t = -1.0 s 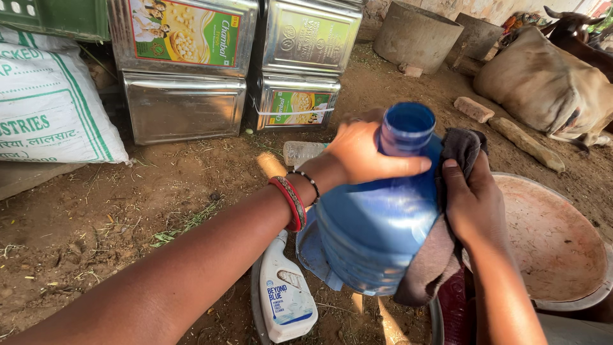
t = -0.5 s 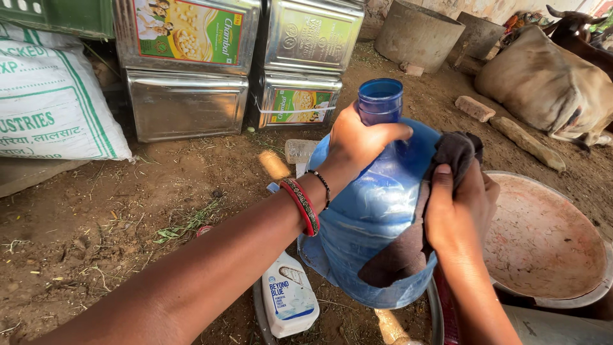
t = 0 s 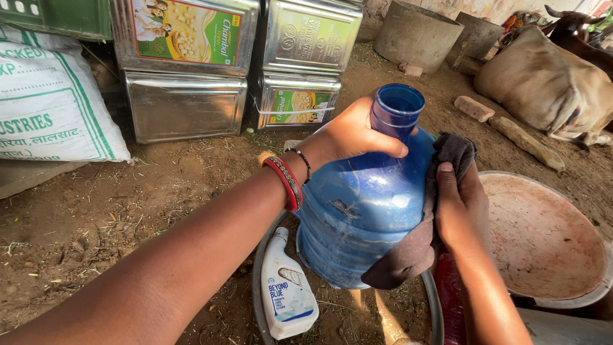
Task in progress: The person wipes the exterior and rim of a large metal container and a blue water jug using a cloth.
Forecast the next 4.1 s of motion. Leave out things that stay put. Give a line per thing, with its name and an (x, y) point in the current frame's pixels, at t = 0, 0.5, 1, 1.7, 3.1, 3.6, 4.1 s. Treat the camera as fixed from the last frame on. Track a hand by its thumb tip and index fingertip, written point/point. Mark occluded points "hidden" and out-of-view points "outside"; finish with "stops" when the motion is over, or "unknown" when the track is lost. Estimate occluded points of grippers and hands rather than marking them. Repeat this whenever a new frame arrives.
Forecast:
blue plastic water jug: (369, 201) (372, 202) (360, 200) (379, 204) (381, 208) (384, 199) (375, 199)
dark brown cloth: (426, 218) (425, 233) (401, 207) (419, 273) (447, 227) (451, 227) (444, 214)
left hand: (405, 154)/(412, 131) (401, 146)/(399, 117) (406, 139)/(385, 108) (399, 152)/(395, 124) (408, 134)/(380, 127) (425, 136)/(413, 119) (411, 159)/(411, 135)
right hand: (446, 164)/(446, 148) (452, 188)/(452, 162) (410, 179)/(426, 162) (470, 197)/(443, 192) (475, 161)/(457, 156) (486, 167)/(469, 158) (461, 159)/(447, 147)

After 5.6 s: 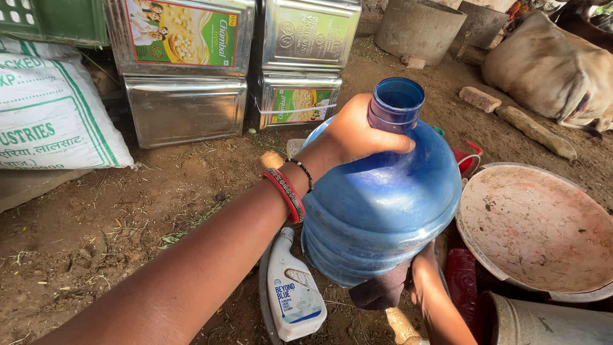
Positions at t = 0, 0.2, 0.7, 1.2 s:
blue plastic water jug: (380, 195) (381, 196) (384, 199) (393, 200)
dark brown cloth: (385, 286) (383, 288) (369, 294) (384, 294)
left hand: (409, 148)/(409, 127) (415, 146)/(407, 131) (423, 153)/(416, 132) (436, 160)/(433, 128)
right hand: (430, 234)/(422, 239) (426, 233)/(411, 228) (422, 257)/(387, 255) (429, 249)/(412, 245)

